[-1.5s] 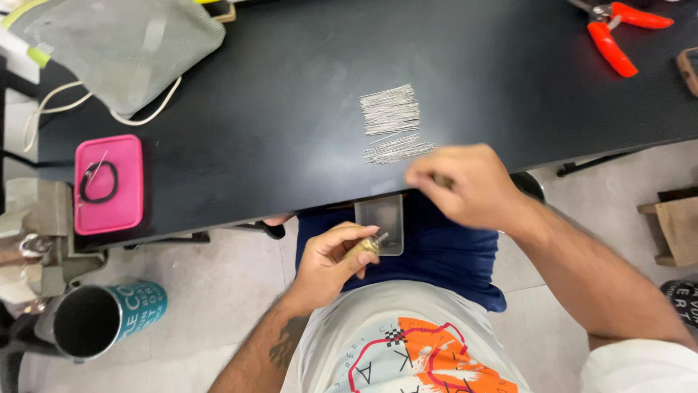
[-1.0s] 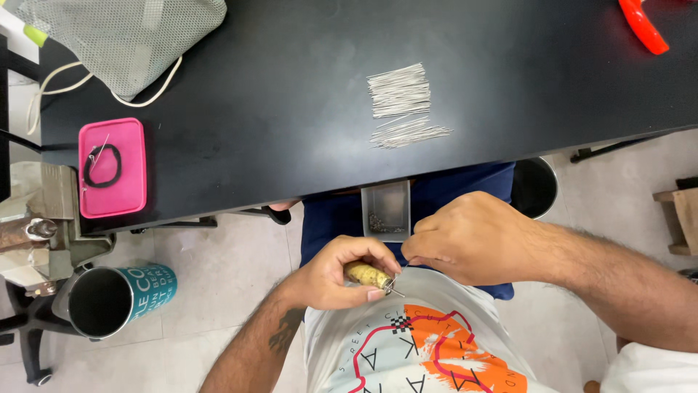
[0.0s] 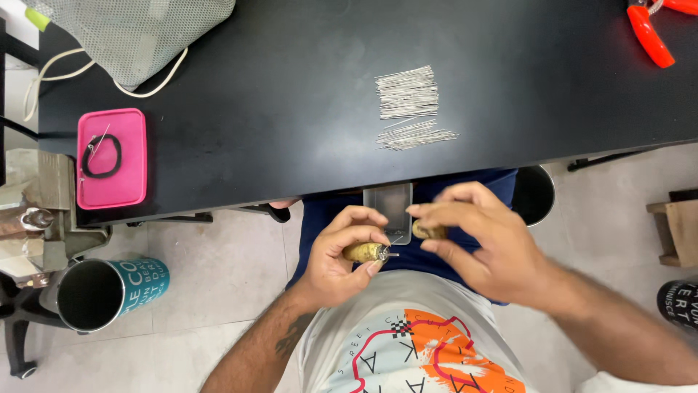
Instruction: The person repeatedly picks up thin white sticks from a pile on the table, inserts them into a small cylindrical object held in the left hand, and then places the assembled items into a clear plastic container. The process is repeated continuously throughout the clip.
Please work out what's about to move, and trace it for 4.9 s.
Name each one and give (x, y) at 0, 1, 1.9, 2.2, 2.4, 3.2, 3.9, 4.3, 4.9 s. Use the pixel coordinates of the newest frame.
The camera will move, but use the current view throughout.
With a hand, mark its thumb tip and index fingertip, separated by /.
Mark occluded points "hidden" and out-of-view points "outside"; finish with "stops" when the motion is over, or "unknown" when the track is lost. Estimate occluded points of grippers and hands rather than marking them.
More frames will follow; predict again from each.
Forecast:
yellowish wooden-handled tool with metal pin: (368, 252) (393, 257) hidden hidden hidden (384, 244) (378, 224) (373, 224) (367, 272)
short yellowish wooden winding handle: (429, 229) (420, 257) (406, 232) (412, 238) (406, 229) (409, 228) (449, 147) (446, 139) hidden
thin silvery wire: (390, 236) hidden (396, 253) (395, 248) (394, 244) hidden hidden hidden hidden
left hand: (383, 264)/(386, 245) (398, 264)/(393, 248) (380, 232)/(393, 223) (382, 237)/(403, 223) (383, 230)/(392, 220) (394, 239)/(392, 206) (388, 224)/(383, 189) (383, 226)/(391, 207) (374, 277)/(387, 253)
right hand: (424, 241)/(418, 225) (420, 226)/(431, 274) (411, 240)/(411, 221) (414, 224)/(426, 255) (409, 236)/(414, 221) (405, 233)/(404, 227) (429, 151)/(427, 131) (433, 139)/(431, 136) (422, 246)/(408, 254)

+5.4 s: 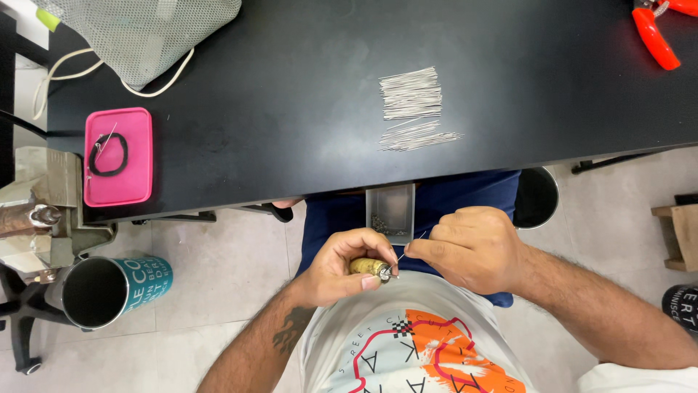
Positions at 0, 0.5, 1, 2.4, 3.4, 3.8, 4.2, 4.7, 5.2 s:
yellowish wooden-handled tool with metal pin: (371, 267) (361, 248) (371, 250) hidden hidden hidden (391, 230) (377, 225) (369, 244)
short yellowish wooden winding handle: hidden (441, 221) (423, 243) (410, 244) (411, 236) (411, 238) (457, 200) (445, 146) (455, 145)
thin silvery wire: (408, 250) (391, 232) (400, 237) hidden hidden hidden hidden hidden hidden
left hand: (379, 281)/(392, 258) (380, 260)/(379, 240) (389, 257)/(390, 239) (388, 244)/(406, 232) (382, 236)/(398, 225) (381, 233)/(407, 214) (395, 231)/(393, 221) (383, 227)/(383, 209) (380, 242)/(382, 225)
right hand: (416, 244)/(407, 248) (446, 225)/(420, 207) (428, 250)/(434, 233) (417, 227)/(434, 266) (407, 245)/(405, 228) (413, 221)/(417, 253) (456, 204)/(440, 183) (427, 144)/(428, 140) (433, 144)/(428, 143)

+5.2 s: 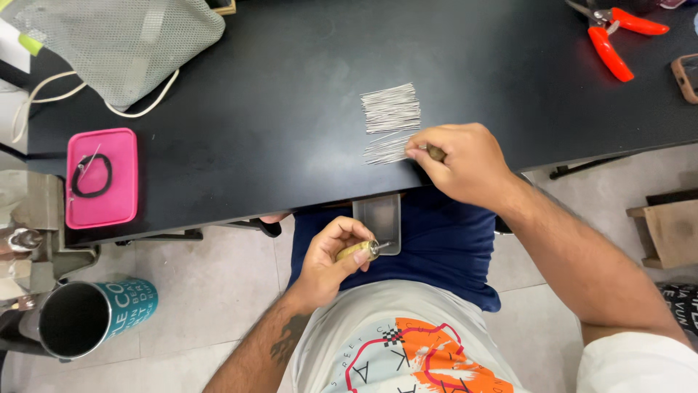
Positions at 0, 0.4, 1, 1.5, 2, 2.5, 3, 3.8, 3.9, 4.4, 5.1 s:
yellowish wooden-handled tool with metal pin: (358, 252) (358, 279) (356, 273) (355, 253) (364, 260) (373, 264) hidden hidden hidden hidden (369, 233)
short yellowish wooden winding handle: (435, 153) (431, 174) (423, 209) (415, 243) (396, 260) (408, 260) (404, 254) (394, 239) (401, 247) (400, 247) (442, 185)
thin silvery wire: hidden (394, 263) (386, 263) (377, 237) (380, 244) (384, 250) hidden hidden hidden hidden hidden
left hand: (368, 249)/(370, 232) (365, 290)/(377, 267) (365, 290)/(376, 270) (373, 258)/(372, 241) (380, 265)/(380, 247) (378, 265)/(390, 272) (376, 253)/(399, 231) (371, 239)/(381, 228) (375, 246)/(393, 222) (373, 242)/(397, 220) (375, 232)/(374, 230)
right hand: (415, 153)/(410, 152) (407, 250)/(394, 260) (399, 251)/(391, 256) (407, 255)/(412, 238) (414, 265)/(404, 268) (406, 224)/(431, 282) (405, 234)/(416, 268) (398, 245)/(401, 232) (403, 230)/(413, 261) (399, 225)/(411, 263) (432, 189)/(415, 179)

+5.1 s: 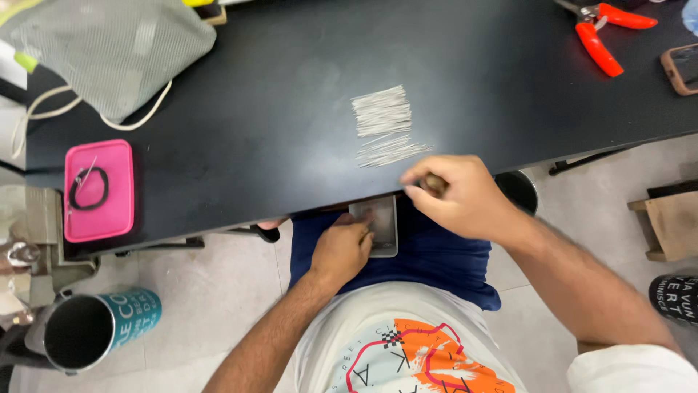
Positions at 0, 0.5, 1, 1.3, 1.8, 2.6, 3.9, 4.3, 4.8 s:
yellowish wooden-handled tool with metal pin: (365, 235) (358, 253) (352, 273) (357, 284) (347, 268) (361, 269) hidden hidden hidden
short yellowish wooden winding handle: (434, 184) (419, 159) (418, 181) (417, 196) (416, 225) (389, 270) (390, 246) stops
thin silvery wire: hidden hidden hidden (380, 276) (374, 245) hidden (381, 266) hidden hidden
left hand: (371, 234)/(370, 231) (374, 256)/(373, 236) (357, 275)/(362, 257) (369, 297)/(376, 276) (363, 283)/(363, 262) (376, 274)/(379, 257) (366, 247)/(375, 238) stops
right hand: (425, 189)/(407, 179) (402, 156)/(402, 155) (395, 235)/(393, 237) (397, 270)/(386, 274) (412, 242)/(393, 229) (406, 276)/(398, 281) (395, 255)/(396, 240) (385, 277)/(384, 231) (384, 278)/(385, 232)

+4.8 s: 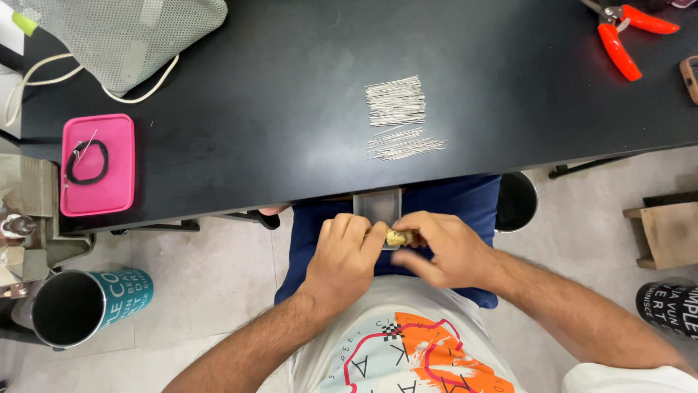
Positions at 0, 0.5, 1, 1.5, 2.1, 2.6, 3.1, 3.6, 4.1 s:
yellowish wooden-handled tool with metal pin: hidden (378, 245) (373, 225) (368, 242) (365, 273) (363, 271) (360, 253) (367, 255) (380, 260)
short yellowish wooden winding handle: (398, 237) (404, 225) (433, 164) (435, 149) hidden hidden (420, 237) (406, 252) (410, 260)
thin silvery wire: hidden hidden hidden hidden (400, 254) (394, 261) (388, 236) (388, 240) (388, 244)
left hand: (371, 234)/(384, 225) (391, 246)/(381, 212) (381, 226)/(379, 207) (380, 246)/(380, 212) (374, 289)/(382, 267) (371, 284)/(382, 266) (379, 261)/(377, 243) (383, 257)/(385, 240) (386, 267)/(383, 265)
right hand: (391, 269)/(394, 223) (400, 232)/(394, 215) (418, 171)/(416, 156) (420, 147)/(417, 147) (412, 254)/(394, 257) (406, 253)/(402, 253) (416, 245)/(410, 231) (416, 254)/(418, 246) (405, 229)/(434, 278)

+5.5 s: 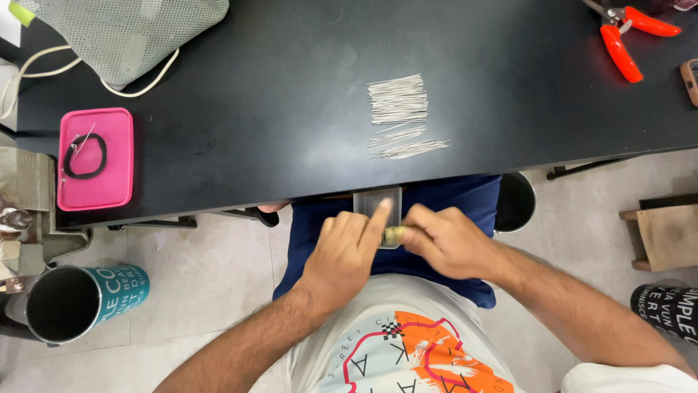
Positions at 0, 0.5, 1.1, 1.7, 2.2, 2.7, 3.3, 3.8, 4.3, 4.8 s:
yellowish wooden-handled tool with metal pin: hidden hidden hidden (367, 234) (363, 270) (363, 268) (361, 248) (369, 256) (380, 257) hidden
short yellowish wooden winding handle: (396, 235) (402, 238) (460, 194) (438, 151) hidden hidden (420, 239) (398, 256) (413, 253) (404, 250)
thin silvery wire: hidden hidden hidden hidden (397, 262) (395, 267) (386, 235) (389, 236) (391, 237) hidden
left hand: (371, 230)/(384, 218) (373, 232)/(391, 204) (384, 226)/(383, 215) (379, 238)/(381, 220) (372, 276)/(382, 254) (379, 281)/(387, 267) (378, 253)/(376, 236) (385, 260)/(389, 242) (381, 266)/(395, 263) (373, 245)/(404, 225)
right hand: (400, 237)/(404, 224) (403, 221)/(413, 253) (460, 196)/(436, 179) (420, 149)/(420, 147) (410, 253)/(403, 258) (400, 258)/(409, 262) (422, 253)/(427, 233) (415, 261)/(406, 264) (412, 217)/(436, 270) (407, 230)/(414, 263)

